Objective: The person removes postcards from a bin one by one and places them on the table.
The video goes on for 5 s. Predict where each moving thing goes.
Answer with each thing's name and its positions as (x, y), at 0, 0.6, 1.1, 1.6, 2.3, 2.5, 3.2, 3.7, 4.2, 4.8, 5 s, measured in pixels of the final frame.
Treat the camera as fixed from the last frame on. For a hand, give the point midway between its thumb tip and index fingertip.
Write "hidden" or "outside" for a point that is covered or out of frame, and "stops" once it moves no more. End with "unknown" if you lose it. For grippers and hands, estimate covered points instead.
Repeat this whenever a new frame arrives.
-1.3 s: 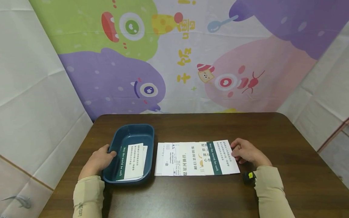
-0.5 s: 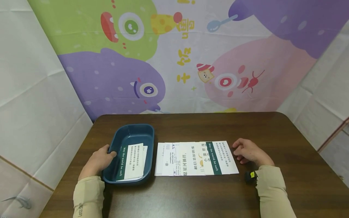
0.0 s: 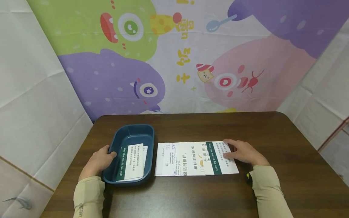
right hand: (219, 147) (220, 147) (220, 147) (221, 145) (140, 159) (129, 160) (127, 161) (129, 151) (128, 146) (128, 142) (129, 143)

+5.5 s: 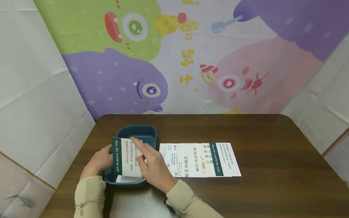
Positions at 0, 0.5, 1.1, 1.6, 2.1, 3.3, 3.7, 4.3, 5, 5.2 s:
white postcard with dark green stripe: (127, 157) (179, 138) (235, 146) (233, 157) stops
right hand: (136, 144) (185, 128) (237, 137) (237, 149) (237, 151) (237, 153) (235, 150) stops

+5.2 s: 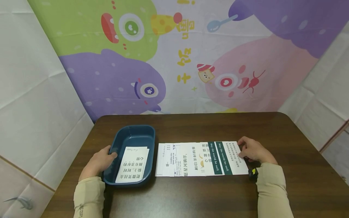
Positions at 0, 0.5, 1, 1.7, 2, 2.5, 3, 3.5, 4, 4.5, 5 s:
white postcard with lines of green Chinese text: (132, 164) (132, 164) (132, 164) (127, 166) (129, 164) (130, 161) (129, 160) (128, 163) (127, 162) (132, 150) (190, 133)
right hand: (234, 148) (217, 140) (131, 163) (130, 158) (129, 148) (131, 143) (132, 142) (131, 144) (129, 144) (144, 136) (195, 123)

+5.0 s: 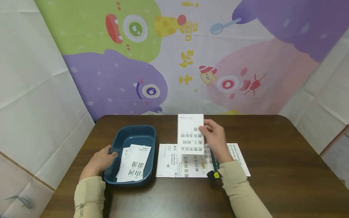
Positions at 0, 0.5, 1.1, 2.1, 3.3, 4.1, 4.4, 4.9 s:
white postcard with lines of green Chinese text: (191, 134) (242, 140) (242, 156) (242, 159) stops
right hand: (196, 124) (244, 128) (241, 145) (239, 150) (238, 149) stops

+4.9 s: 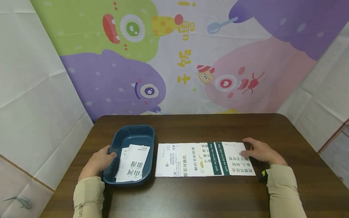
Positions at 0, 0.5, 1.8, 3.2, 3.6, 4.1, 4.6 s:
white postcard with large 山河浪漫 lettering: (135, 162) (135, 162) (130, 165) (193, 137) (249, 141) (245, 155) (244, 157)
right hand: (237, 146) (191, 141) (130, 150) (195, 128) (247, 132) (245, 147) (246, 150)

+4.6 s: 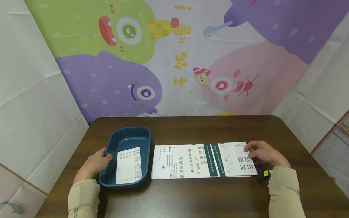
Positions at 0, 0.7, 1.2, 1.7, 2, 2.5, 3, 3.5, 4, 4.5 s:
right hand: (242, 151) (242, 152) (242, 149) (243, 149) (240, 149) (241, 150) (241, 149) (240, 150) (240, 148) (216, 139)

